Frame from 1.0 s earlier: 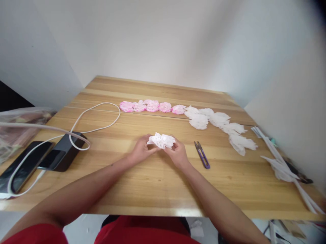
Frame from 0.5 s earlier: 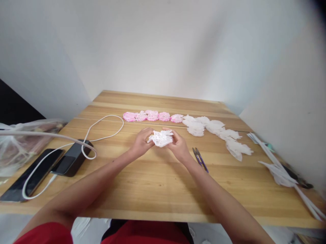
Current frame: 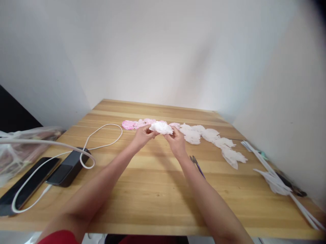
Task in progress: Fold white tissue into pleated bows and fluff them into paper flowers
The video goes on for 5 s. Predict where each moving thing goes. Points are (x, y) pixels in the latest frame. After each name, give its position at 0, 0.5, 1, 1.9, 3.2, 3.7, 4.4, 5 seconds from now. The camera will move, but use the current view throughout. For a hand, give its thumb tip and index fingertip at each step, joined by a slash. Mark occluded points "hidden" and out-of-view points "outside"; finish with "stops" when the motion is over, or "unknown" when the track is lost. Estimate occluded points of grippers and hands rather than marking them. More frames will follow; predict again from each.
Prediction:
white tissue paper flower: (161, 127) (159, 117) (162, 117) (160, 114) (162, 116) (155, 114) (158, 117) (158, 122)
left hand: (160, 132)/(157, 131) (157, 121)/(156, 126) (158, 123)/(155, 122) (162, 125)/(156, 122) (162, 126)/(158, 123) (155, 120)/(153, 121) (155, 121)/(153, 121) (166, 128)/(154, 115)
right hand: (163, 132)/(164, 127) (163, 123)/(161, 116) (166, 123)/(166, 121) (161, 127)/(159, 121) (166, 126)/(163, 125) stops

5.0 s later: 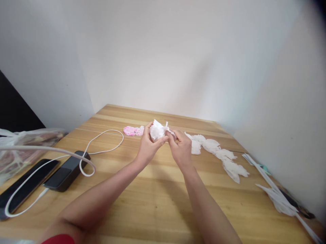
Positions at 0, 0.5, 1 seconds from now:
left hand: (168, 136)/(156, 123) (157, 131)/(155, 128) (163, 134)/(159, 129)

